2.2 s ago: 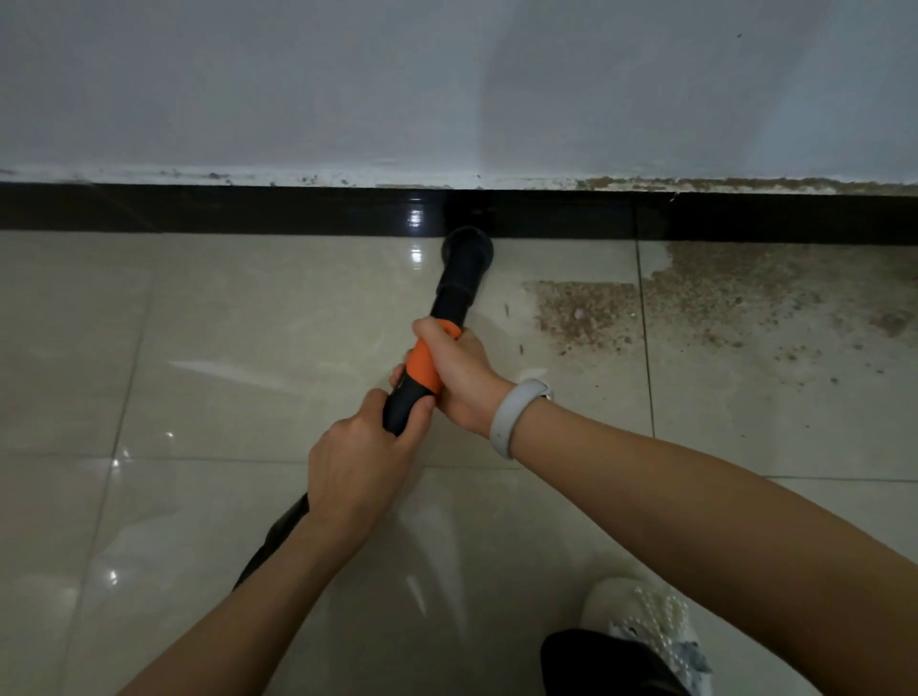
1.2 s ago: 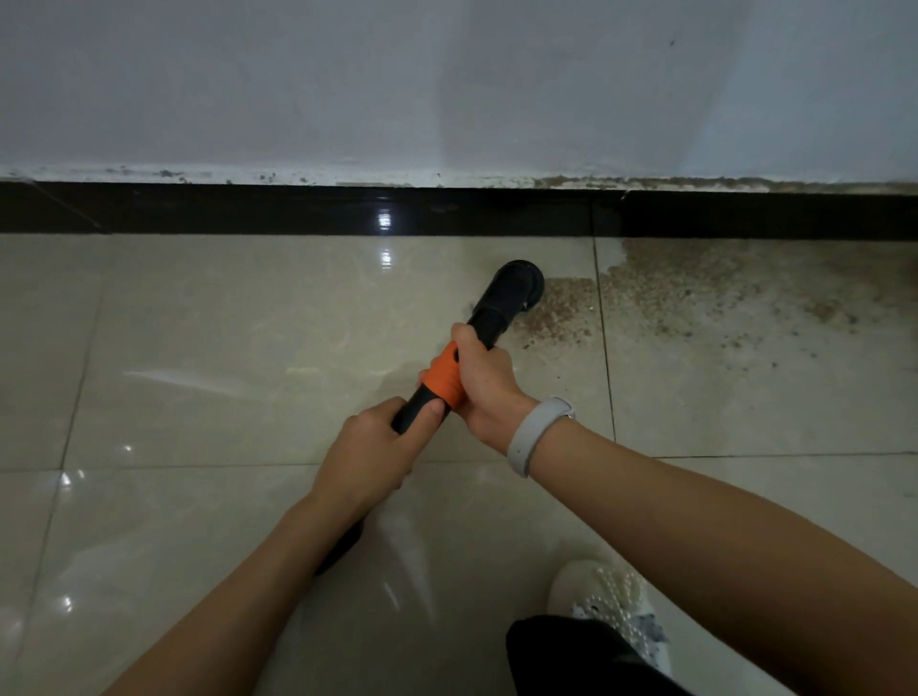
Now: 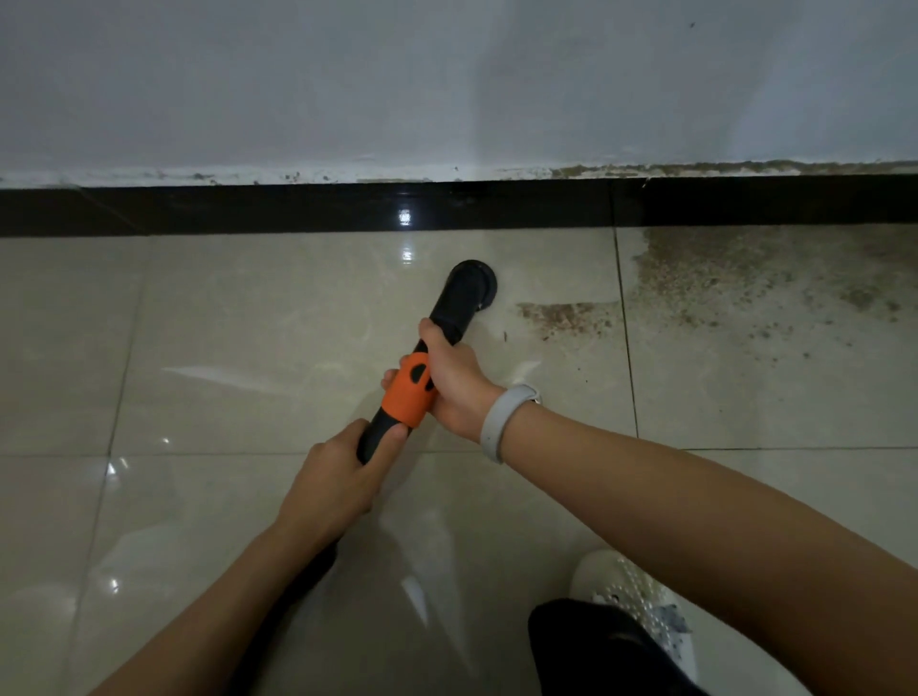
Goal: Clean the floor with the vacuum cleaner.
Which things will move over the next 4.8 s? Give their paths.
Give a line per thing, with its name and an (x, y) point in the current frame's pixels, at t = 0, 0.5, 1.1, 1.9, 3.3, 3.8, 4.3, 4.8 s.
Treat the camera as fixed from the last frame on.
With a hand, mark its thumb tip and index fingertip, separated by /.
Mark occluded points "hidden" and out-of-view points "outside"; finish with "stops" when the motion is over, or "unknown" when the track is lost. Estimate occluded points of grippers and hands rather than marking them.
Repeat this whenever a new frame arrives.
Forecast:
black vacuum hose handle with orange collar and round brush nozzle: (410, 390) (420, 458) (458, 445) (479, 389) (554, 443) (646, 508) (528, 428) (540, 507)
left hand: (400, 424)/(376, 459) (406, 494)/(380, 518) (446, 481)/(414, 510) (470, 420)/(436, 452) (530, 474)/(493, 490) (633, 538)/(575, 544) (510, 457)/(477, 480) (518, 538)/(488, 550)
right hand: (412, 327)/(416, 349) (433, 391)/(430, 414) (472, 380)/(467, 404) (489, 327)/(487, 349) (581, 383)/(568, 400) (672, 451)/(660, 472) (550, 367)/(545, 388) (557, 448)/(556, 465)

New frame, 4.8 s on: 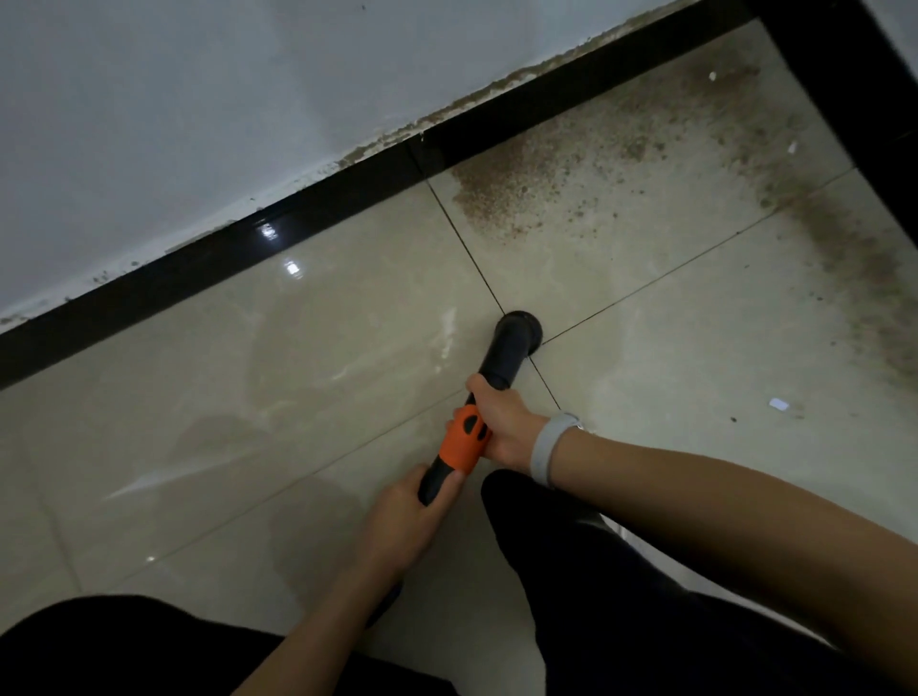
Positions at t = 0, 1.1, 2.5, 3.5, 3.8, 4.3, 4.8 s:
black vacuum hose handle with orange collar and round brush nozzle: (465, 439) (416, 408) outside outside outside (744, 170) (615, 228)
left hand: (455, 471)/(441, 491) (419, 428)/(411, 453) outside/(808, 164) unknown
right hand: (459, 387)/(464, 401) (404, 350)/(409, 369) outside unknown

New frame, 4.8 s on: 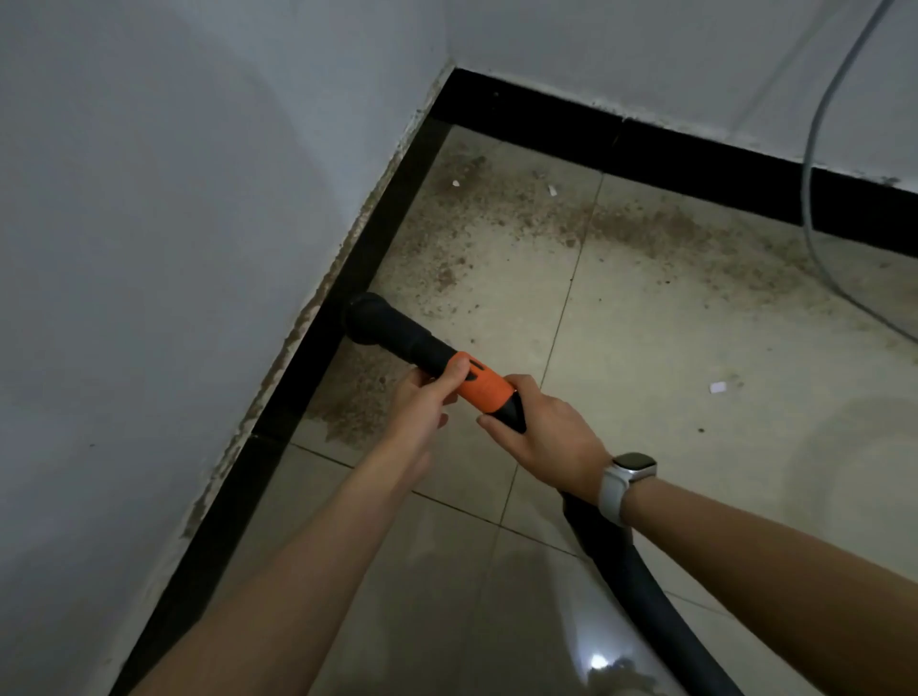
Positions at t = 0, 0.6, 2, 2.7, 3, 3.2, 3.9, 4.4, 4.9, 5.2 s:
black vacuum hose handle with orange collar and round brush nozzle: (483, 386) (430, 465) (447, 382) (454, 439) (461, 496) (462, 509) (457, 467) (455, 502) (508, 491) (479, 524)
left hand: (462, 356)/(456, 354) (411, 445)/(408, 447) (386, 505)/(302, 462) (419, 392)/(414, 399) (405, 447)/(377, 452) (402, 459)/(374, 463) (408, 420)/(384, 428) (402, 457)/(375, 468) (463, 448)/(450, 459) (433, 482)/(426, 492)
right hand: (476, 413)/(496, 378) (429, 483)/(437, 455) (465, 395)/(466, 373) (464, 462)/(469, 428) (466, 540)/(480, 498) (467, 552)/(481, 512) (464, 507)/(488, 485) (463, 542)/(483, 521) (517, 531)/(533, 503) (514, 582)/(524, 542)

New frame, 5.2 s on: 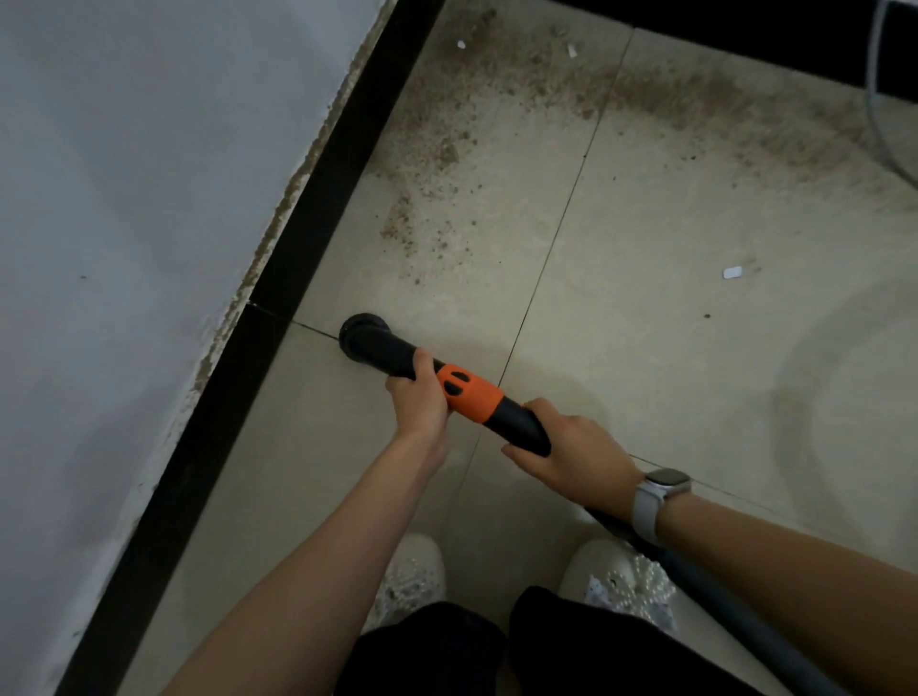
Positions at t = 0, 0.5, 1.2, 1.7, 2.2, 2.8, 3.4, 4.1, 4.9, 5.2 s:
black vacuum hose handle with orange collar and round brush nozzle: (470, 393) (476, 378) (516, 318) (483, 289) (476, 238) (465, 205) (470, 208) (521, 342) (498, 173) (510, 170)
left hand: (427, 354)/(422, 367) (425, 339)/(440, 350) (473, 270)/(484, 290) (444, 244)/(462, 268) (450, 194)/(455, 221) (442, 159)/(445, 191) (441, 165)/(444, 193) (489, 300)/(483, 318) (477, 135)/(477, 160) (486, 126)/(489, 155)
right hand: (499, 440)/(512, 409) (505, 419)/(523, 401) (535, 366)/(558, 350) (498, 332)/(526, 320) (484, 280)/(508, 275) (464, 244)/(494, 245) (468, 251)/(498, 250) (528, 386)/(553, 372) (494, 214)/(523, 216) (501, 214)/(531, 218)

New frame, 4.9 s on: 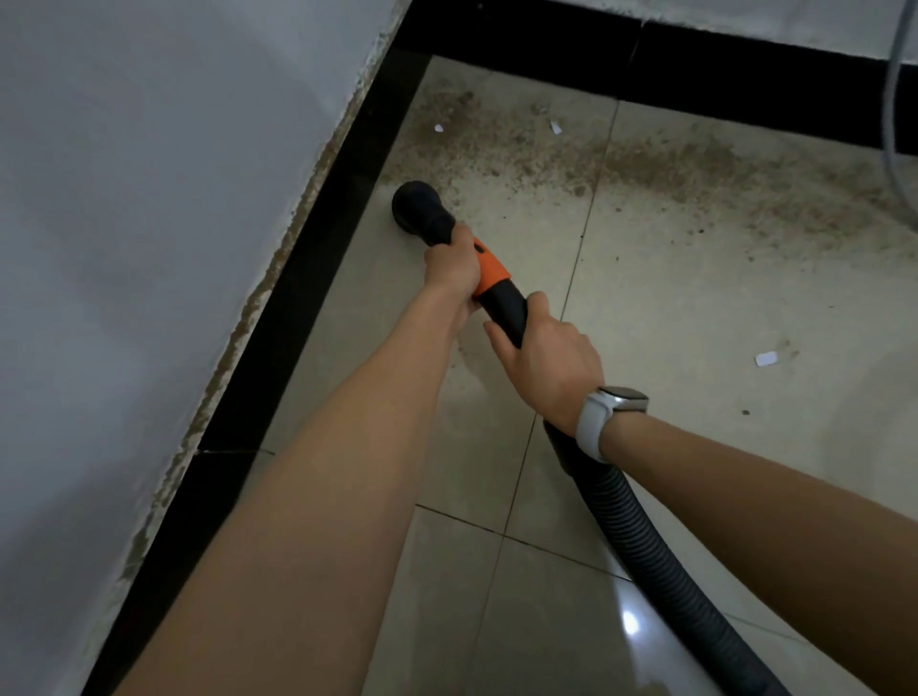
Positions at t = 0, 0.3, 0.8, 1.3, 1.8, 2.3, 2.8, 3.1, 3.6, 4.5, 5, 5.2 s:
black vacuum hose handle with orange collar and round brush nozzle: (489, 270) (503, 269) (558, 465) (595, 525) (568, 434) (580, 459) (638, 447) (599, 396) (550, 317) (499, 276) (612, 340) (646, 375)
left hand: (462, 229)/(465, 251) (472, 221)/(478, 246) (516, 405)/(505, 414) (556, 459)/(540, 469) (530, 375)/(515, 392) (534, 399)/(509, 413) (610, 382)/(579, 400) (498, 425)/(460, 407) (459, 458)/(399, 398) (462, 458)/(400, 395) (462, 454)/(417, 397) (501, 455)/(465, 392)
right hand: (488, 320)/(523, 321) (498, 323)/(533, 324) (566, 544)/(591, 512) (610, 598)/(635, 563) (574, 498)/(602, 487) (589, 527)/(612, 513) (637, 514)/(665, 506) (609, 464)/(631, 460) (552, 378)/(584, 384) (504, 334)/(535, 337) (619, 408)/(644, 411) (655, 444)/(683, 446)

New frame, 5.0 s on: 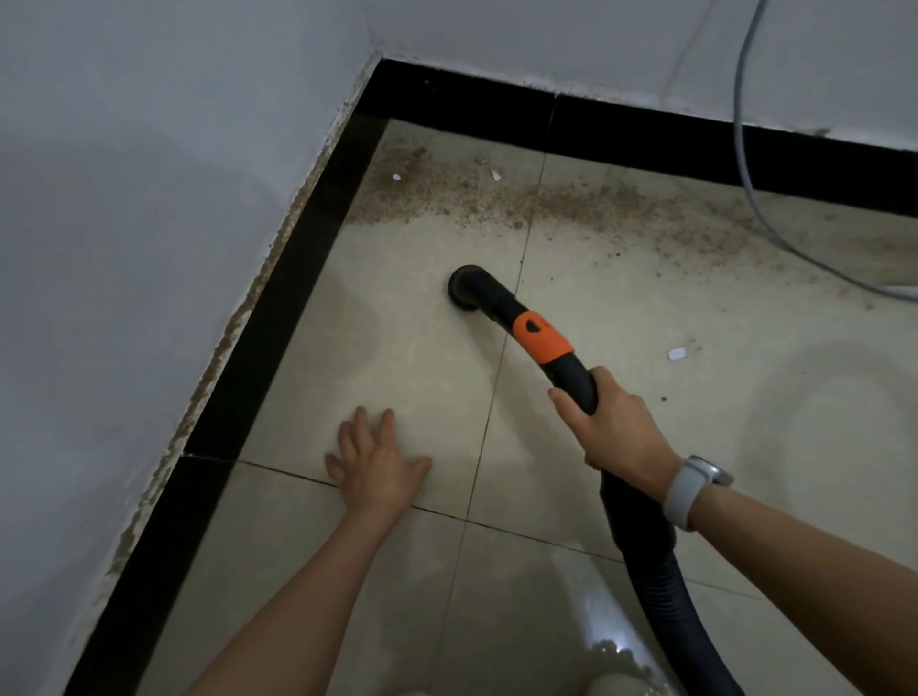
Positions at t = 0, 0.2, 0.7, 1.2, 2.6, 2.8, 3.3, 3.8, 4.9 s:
black vacuum hose handle with orange collar and round brush nozzle: (541, 337) (570, 365) (590, 272) (472, 245) (450, 219) (441, 190) (443, 163) (440, 148) (555, 183)
left hand: (426, 452)/(383, 404) (460, 450)/(426, 397) (449, 408)/(420, 369) (422, 227)/(401, 230) (437, 184)/(378, 203) (455, 178)/(389, 186) (451, 156)/(393, 151) (449, 146)/(407, 142) (567, 179)/(542, 174)
right hand: (550, 391)/(572, 395) (581, 420)/(606, 422) (590, 320)/(618, 334) (494, 280)/(517, 281) (452, 246)/(474, 245) (451, 228)/(474, 228) (442, 199)/(465, 204) (440, 178)/(461, 186) (550, 218)/(575, 221)

